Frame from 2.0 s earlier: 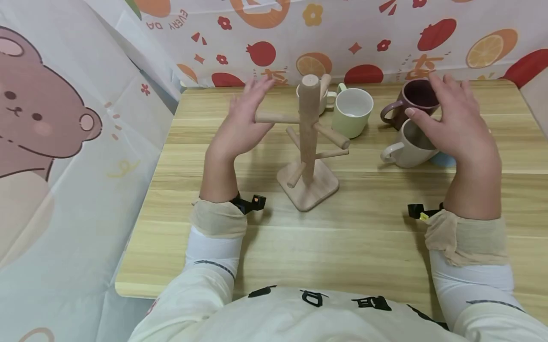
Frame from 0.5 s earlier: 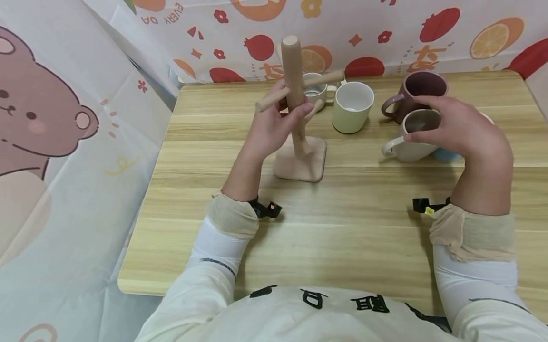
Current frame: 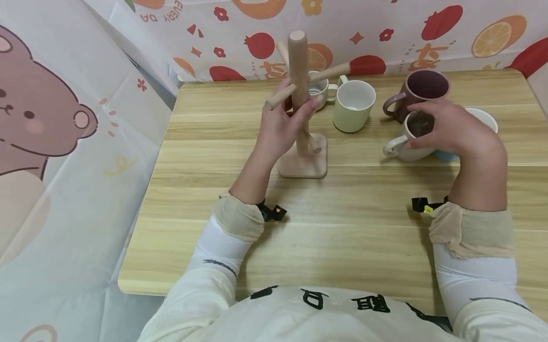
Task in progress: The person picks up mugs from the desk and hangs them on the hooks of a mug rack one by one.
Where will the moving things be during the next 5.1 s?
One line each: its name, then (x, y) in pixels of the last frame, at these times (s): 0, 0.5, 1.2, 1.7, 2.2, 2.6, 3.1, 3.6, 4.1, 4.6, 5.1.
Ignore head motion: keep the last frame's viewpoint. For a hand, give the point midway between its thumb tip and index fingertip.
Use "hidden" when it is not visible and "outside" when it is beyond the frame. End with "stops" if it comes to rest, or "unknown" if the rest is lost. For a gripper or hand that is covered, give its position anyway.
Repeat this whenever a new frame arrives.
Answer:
beige mug: (414, 137) (412, 139) (394, 146) (375, 155) (359, 163) (347, 174) (335, 179) (326, 180) (320, 176) (316, 169) (313, 167)
left hand: (300, 89) (303, 94) (302, 95) (299, 98) (262, 117) (289, 160) (310, 183) (305, 178) (300, 173) (295, 166) (291, 166)
right hand: (394, 127) (387, 132) (370, 141) (360, 149) (343, 159) (331, 164) (322, 161) (312, 159) (305, 159) (305, 152) (304, 151)

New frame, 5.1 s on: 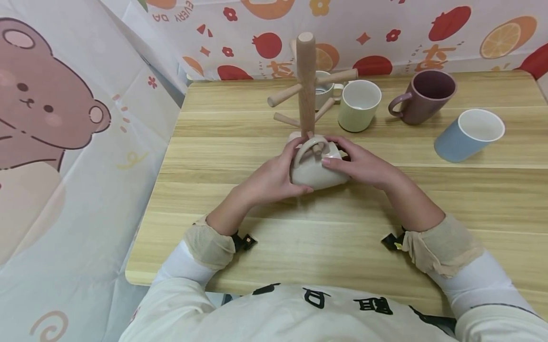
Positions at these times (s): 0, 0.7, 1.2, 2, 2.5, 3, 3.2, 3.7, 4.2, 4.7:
wooden mug rack: (307, 105) (307, 105) (307, 105) (307, 105) (307, 105) (307, 105) (307, 105) (311, 105) (326, 103) (332, 103)
left hand: (296, 164) (293, 163) (291, 164) (292, 159) (277, 133) (309, 118) (305, 117) (307, 120) (313, 120) (316, 121)
right hand: (308, 149) (309, 154) (309, 154) (309, 154) (309, 152) (309, 152) (309, 151) (317, 141) (343, 117) (329, 89)

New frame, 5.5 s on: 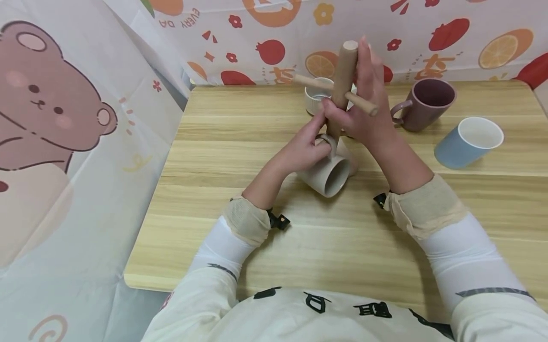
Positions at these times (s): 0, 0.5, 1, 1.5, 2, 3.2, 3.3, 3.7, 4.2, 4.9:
beige mug: (325, 173) (322, 172) (317, 171) (313, 174) (313, 174) (317, 173) stops
right hand: (327, 70) (324, 64) (315, 74) (317, 78) (314, 89) (427, 79) (441, 82) (471, 102) (442, 125) (441, 129)

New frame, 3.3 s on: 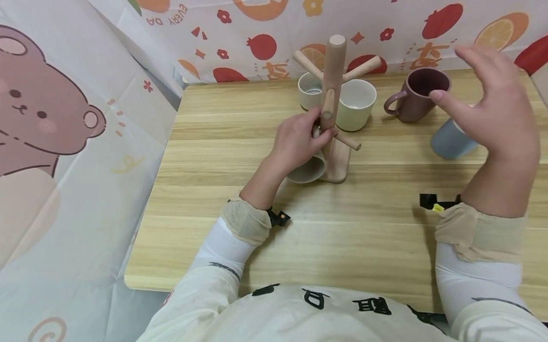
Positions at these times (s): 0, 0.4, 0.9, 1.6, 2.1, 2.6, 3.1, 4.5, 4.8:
light blue mug: (454, 139) (454, 139) (459, 136) (460, 135) (463, 136) (484, 120) hidden (401, 157) (403, 152)
left hand: (314, 128) (314, 128) (313, 128) (314, 128) (313, 129) (315, 123) (260, 95) (347, 176) (354, 180)
right hand: (433, 71) (466, 90) (437, 116) (436, 120) (440, 118) (451, 104) (439, 106) unknown

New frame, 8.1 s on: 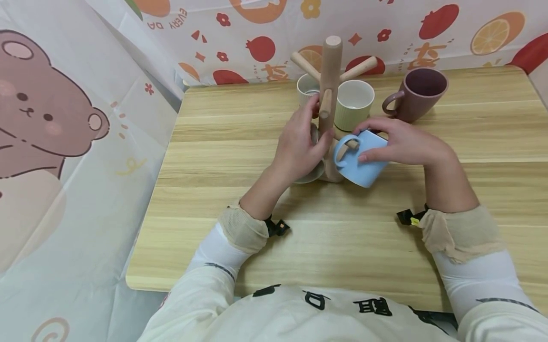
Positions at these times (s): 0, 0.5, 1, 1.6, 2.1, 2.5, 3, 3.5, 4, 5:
light blue mug: (363, 158) (355, 156) (349, 155) stops
right hand: (343, 147) (337, 145) (332, 140) (328, 135) (330, 134) (331, 132) (332, 132) (333, 133) (348, 116) (302, 100)

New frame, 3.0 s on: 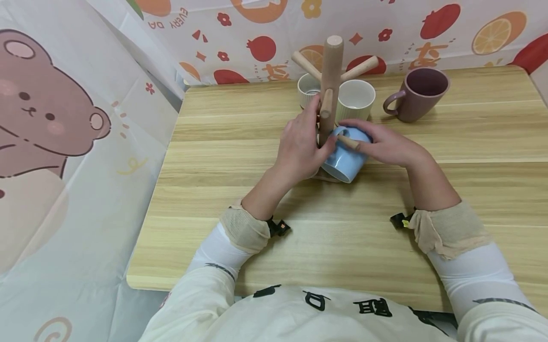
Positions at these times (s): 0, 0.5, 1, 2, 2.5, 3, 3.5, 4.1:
right hand: (332, 132) (334, 133) (349, 117) (302, 101) (307, 96) stops

